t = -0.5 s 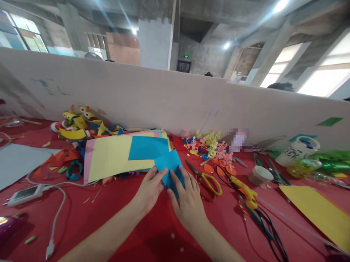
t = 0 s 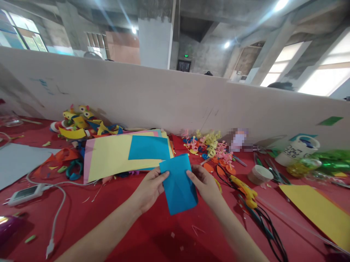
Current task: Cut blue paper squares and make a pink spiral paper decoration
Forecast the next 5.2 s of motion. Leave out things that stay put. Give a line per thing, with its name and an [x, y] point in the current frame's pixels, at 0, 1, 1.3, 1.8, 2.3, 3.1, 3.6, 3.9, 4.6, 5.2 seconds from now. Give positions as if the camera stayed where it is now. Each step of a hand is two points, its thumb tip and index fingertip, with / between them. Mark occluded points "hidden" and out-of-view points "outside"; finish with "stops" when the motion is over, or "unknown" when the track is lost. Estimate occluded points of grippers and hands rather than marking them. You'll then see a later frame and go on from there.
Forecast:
blue paper sheet: [178, 184] [179, 185] [180, 189] [183, 195] [181, 188] [175, 176] [174, 174] [174, 174] [174, 223] [175, 218]
left hand: [173, 170]/[175, 166] [174, 170]/[177, 165] [176, 172]/[179, 167] [180, 175]/[183, 171] [174, 170]/[177, 165] [165, 164]/[166, 158] [162, 163]/[164, 160] [164, 163]/[164, 161] [174, 196]/[175, 198] [174, 189]/[174, 193]
right hand: [187, 171]/[187, 167] [188, 172]/[188, 173] [192, 169]/[190, 173] [196, 167]/[194, 166] [192, 170]/[190, 178] [188, 173]/[198, 186] [186, 177]/[195, 187] [186, 178]/[195, 187] [188, 212]/[203, 212] [180, 190]/[180, 197]

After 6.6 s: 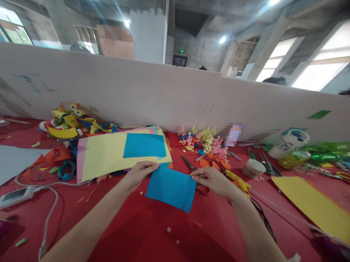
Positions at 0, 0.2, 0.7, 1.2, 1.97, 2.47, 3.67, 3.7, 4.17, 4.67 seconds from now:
blue paper sheet: [172, 188] [170, 186] [173, 190] [175, 197] [175, 176] [173, 192] [144, 180] [142, 180] [129, 183] [134, 192]
red and yellow handled scissors: [192, 167] [192, 167] [192, 167] [192, 167] [192, 167] hidden [198, 168] [196, 169] [183, 195] [181, 197]
left hand: [162, 165]/[162, 169] [159, 163]/[160, 170] [162, 179]/[165, 182] [163, 175]/[169, 172] [159, 167]/[164, 165] [157, 184]/[164, 154] [135, 175]/[149, 148] [133, 176]/[148, 148] [117, 178]/[136, 150] [123, 184]/[144, 155]
right hand: [190, 178]/[186, 182] [189, 176]/[185, 180] [186, 169]/[176, 178] [177, 188]/[173, 182] [187, 177]/[194, 176] [190, 170]/[190, 166] [196, 168]/[189, 174] [196, 170]/[189, 178] [191, 191]/[198, 211] [183, 201]/[190, 216]

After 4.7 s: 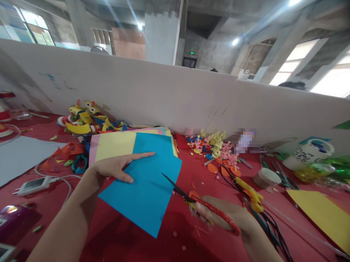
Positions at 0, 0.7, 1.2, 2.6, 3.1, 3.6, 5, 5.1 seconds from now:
blue paper sheet: [144, 191] [144, 192] [144, 191] [151, 196] [150, 195] [153, 194] [156, 204] [158, 204]
red and yellow handled scissors: [195, 202] [195, 202] [193, 200] [190, 201] [189, 200] [190, 201] [187, 202] [187, 202]
left hand: [134, 181]/[154, 154] [132, 184]/[155, 155] [132, 183]/[154, 154] [135, 189]/[159, 159] [134, 188]/[158, 157] [139, 187]/[160, 160] [141, 194]/[165, 163] [143, 195]/[168, 165]
right hand: [193, 205]/[198, 222] [195, 205]/[203, 217] [193, 206]/[204, 213] [192, 210]/[199, 216] [190, 210]/[197, 215] [192, 213]/[196, 222] [188, 217]/[191, 225] [187, 216]/[187, 222]

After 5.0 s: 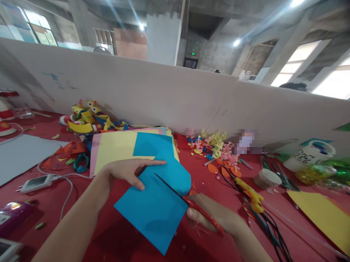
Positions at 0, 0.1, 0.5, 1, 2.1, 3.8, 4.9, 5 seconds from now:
blue paper sheet: [156, 202] [158, 202] [157, 204] [158, 203] [156, 203] hidden [174, 158] [179, 164]
red and yellow handled scissors: [188, 202] [188, 202] [187, 202] [188, 203] [183, 201] [212, 182] [223, 184] [223, 184]
left hand: [142, 193]/[166, 163] [144, 193]/[169, 164] [144, 195]/[169, 165] [148, 198]/[170, 167] [146, 198]/[172, 166] unknown
right hand: [188, 216]/[191, 224] [188, 215]/[187, 221] [187, 212]/[185, 220] [183, 210]/[187, 224] [183, 211]/[189, 216] [204, 183]/[209, 189] [192, 171]/[184, 170] [192, 171]/[190, 168]

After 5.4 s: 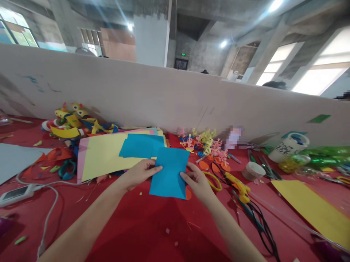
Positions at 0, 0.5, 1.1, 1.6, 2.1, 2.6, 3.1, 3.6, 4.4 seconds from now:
blue paper sheet: [170, 172] [173, 182] [171, 182] [172, 183] [172, 184] [172, 188] [174, 195] stops
left hand: [166, 168]/[165, 173] [163, 165]/[169, 167] [169, 173]/[169, 171] [169, 174]/[168, 171] [171, 174]/[166, 175] [170, 174]/[164, 178] [173, 182]/[167, 184] [171, 176]/[164, 184] [171, 176]/[167, 184]
right hand: [180, 173]/[180, 166] [185, 175]/[178, 176] [179, 176]/[181, 168] [179, 177]/[181, 167] [178, 178]/[180, 168] [180, 176]/[178, 171] [178, 178]/[177, 182] [175, 180]/[177, 183] [175, 181]/[175, 182]

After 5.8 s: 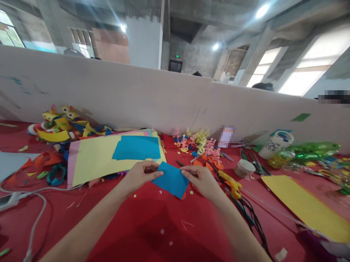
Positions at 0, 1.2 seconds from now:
blue paper sheet: [171, 180] [170, 194]
left hand: [164, 172]/[161, 171] [163, 198]/[174, 169]

